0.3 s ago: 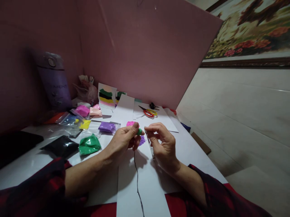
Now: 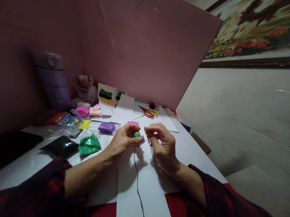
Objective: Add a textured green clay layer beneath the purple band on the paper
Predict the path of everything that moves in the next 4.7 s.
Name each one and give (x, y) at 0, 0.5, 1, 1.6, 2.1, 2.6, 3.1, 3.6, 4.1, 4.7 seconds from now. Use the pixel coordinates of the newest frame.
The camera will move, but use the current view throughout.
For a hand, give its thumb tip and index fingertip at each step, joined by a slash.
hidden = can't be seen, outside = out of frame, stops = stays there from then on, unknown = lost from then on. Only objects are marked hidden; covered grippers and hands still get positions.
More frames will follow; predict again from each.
left hand: (148, 136)/(140, 131) (148, 135)/(139, 131) (147, 135)/(140, 132) (146, 131)/(140, 135) (146, 132)/(139, 134) (145, 130)/(139, 135) (146, 133)/(140, 135) (146, 134)/(139, 135) (147, 137)/(140, 134) (147, 133)/(140, 135)

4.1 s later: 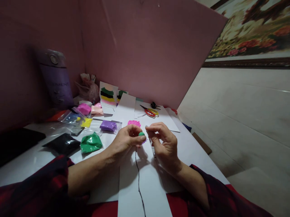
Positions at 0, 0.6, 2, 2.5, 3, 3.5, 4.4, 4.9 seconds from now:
left hand: (149, 136)/(141, 133) (149, 132)/(142, 134) (146, 128)/(142, 134) (149, 137)/(142, 133) stops

